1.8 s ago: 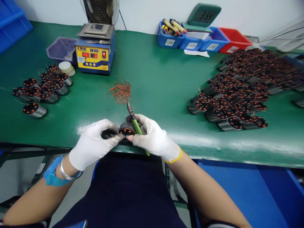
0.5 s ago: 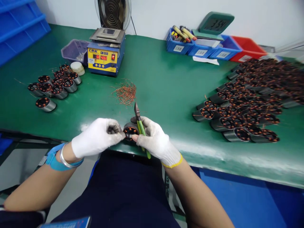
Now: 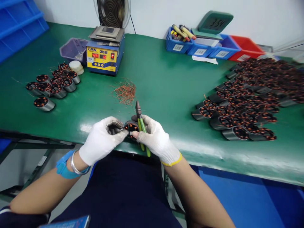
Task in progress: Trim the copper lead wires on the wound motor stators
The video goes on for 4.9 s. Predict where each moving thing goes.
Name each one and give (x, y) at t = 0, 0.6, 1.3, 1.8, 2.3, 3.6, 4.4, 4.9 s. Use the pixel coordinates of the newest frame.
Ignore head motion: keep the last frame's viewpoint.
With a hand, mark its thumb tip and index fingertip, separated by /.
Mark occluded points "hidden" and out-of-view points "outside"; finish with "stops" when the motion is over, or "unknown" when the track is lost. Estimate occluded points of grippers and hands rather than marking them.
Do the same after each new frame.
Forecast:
green-handled wire cutters: (142, 127) (143, 126) (143, 126) (144, 126) (145, 126) (121, 143) (151, 135) (144, 125)
copper-wound motor stator: (132, 130) (132, 129) (133, 128) (134, 128) (134, 127) (118, 128) stops
left hand: (128, 132)/(123, 130) (127, 134)/(121, 136) (103, 111)/(104, 116) (119, 119)/(114, 124) (124, 124)/(115, 132) (131, 119)/(129, 122) (123, 119)/(123, 101) (125, 122)/(127, 106)
right hand: (131, 133)/(131, 119) (133, 132)/(134, 118) (134, 131)/(135, 119) (134, 130)/(135, 119) (135, 129)/(136, 118) (125, 145)/(114, 133) (149, 140)/(139, 122) (148, 129)/(140, 117)

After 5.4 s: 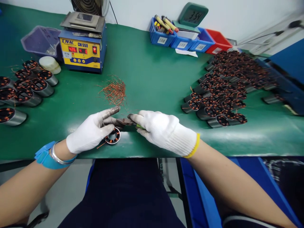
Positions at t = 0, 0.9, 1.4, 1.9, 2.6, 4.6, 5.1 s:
green-handled wire cutters: (136, 125) (133, 116) (137, 127) (133, 125) (135, 119) hidden hidden
copper-wound motor stator: (112, 135) (112, 135) (111, 136) (112, 135) (111, 135) (188, 109) hidden
left hand: (120, 127)/(119, 107) (120, 126)/(122, 107) (101, 112)/(96, 93) (119, 126)/(115, 105) (112, 119)/(107, 99) (121, 129)/(116, 105) (62, 123)/(30, 108)
right hand: (139, 126)/(131, 119) (140, 114)/(132, 112) (133, 126)/(126, 116) (137, 127)/(132, 117) (137, 123)/(133, 114) (184, 112)/(181, 108) (167, 121)/(165, 117)

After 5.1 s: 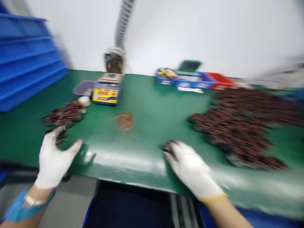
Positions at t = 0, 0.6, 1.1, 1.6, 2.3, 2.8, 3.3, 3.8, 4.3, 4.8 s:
copper-wound motor stator: (57, 135) (57, 135) (57, 135) (57, 135) (57, 135) (57, 135) (93, 152) (115, 154) stops
large batch of wound stators: (242, 125) (255, 122) (297, 122) outside (202, 117) stops
left hand: (84, 140)/(69, 128) (200, 142)/(188, 108) (239, 142)/(230, 108) (285, 140)/(252, 110) (254, 152)/(245, 139) (92, 133)/(80, 121) (98, 154)/(89, 130) (121, 158)/(111, 131) (121, 159)/(109, 131) (121, 161)/(109, 130)
right hand: (169, 151)/(168, 147) (223, 158)/outside (256, 154)/outside (297, 148)/outside outside unknown

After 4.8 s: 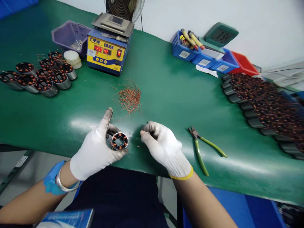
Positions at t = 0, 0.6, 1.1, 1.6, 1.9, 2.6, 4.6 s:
copper-wound motor stator: (119, 141) (122, 143) (122, 143) (124, 150) (124, 149) (127, 149) (151, 188)
left hand: (125, 148)/(110, 109) (124, 147)/(111, 109) (122, 152)/(122, 118) (128, 151)/(132, 138) (125, 147)/(130, 142) (127, 146)/(131, 145) (138, 160)/(156, 162)
right hand: (140, 130)/(139, 135) (122, 131)/(124, 136) (126, 159)/(132, 129) (135, 147)/(130, 149) (140, 149)/(138, 148) (150, 144)/(147, 140) (152, 180)/(150, 179)

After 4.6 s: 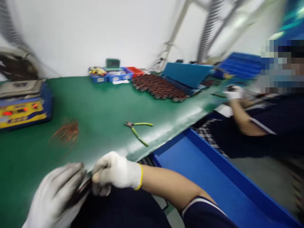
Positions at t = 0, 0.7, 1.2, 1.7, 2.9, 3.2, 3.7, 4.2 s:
green-handled wire cutters: (139, 131) (139, 131) (137, 131) (110, 142) (79, 157) (87, 151) (88, 152) (90, 151)
copper-wound motor stator: (81, 189) (59, 183) (56, 173) (56, 170) (74, 175) (79, 166) (78, 166) (80, 165)
left hand: (86, 177)/(91, 167) (70, 184)/(61, 169) (59, 168)/(61, 172) (60, 165)/(64, 169) (72, 180)/(77, 164) outside/(20, 199) (4, 176)/(21, 183) (52, 157)/(53, 170)
right hand: (84, 182)/(92, 183) (118, 135)/(120, 133) (141, 135)/(141, 130) (111, 152)/(104, 142) (72, 178)/(76, 163) (80, 169)/(85, 155) (79, 172)/(85, 154) (79, 167)/(87, 153)

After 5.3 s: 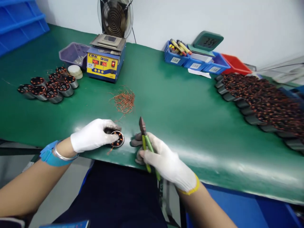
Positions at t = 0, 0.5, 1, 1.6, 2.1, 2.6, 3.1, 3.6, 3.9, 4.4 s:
green-handled wire cutters: (146, 144) (142, 136) (141, 133) (138, 127) (135, 126) (129, 145) (163, 136) (184, 130) (165, 135) (170, 139)
copper-wound motor stator: (54, 96) (54, 96) (54, 96) (54, 96) (54, 96) (54, 96) (54, 96) (57, 104) (115, 149) (116, 149)
left hand: (119, 136)/(122, 132) (118, 130)/(122, 112) (118, 129)/(125, 110) (117, 130)/(125, 110) (117, 130)/(127, 111) (101, 112)/(95, 94) (70, 104)/(51, 86) (66, 107)/(61, 107) (109, 155)/(115, 152) (124, 153)/(117, 121)
right hand: (138, 153)/(136, 141) (150, 147)/(139, 130) (150, 142)/(140, 127) (148, 131)/(137, 122) (143, 128)/(133, 121) (137, 145)/(125, 130) unknown

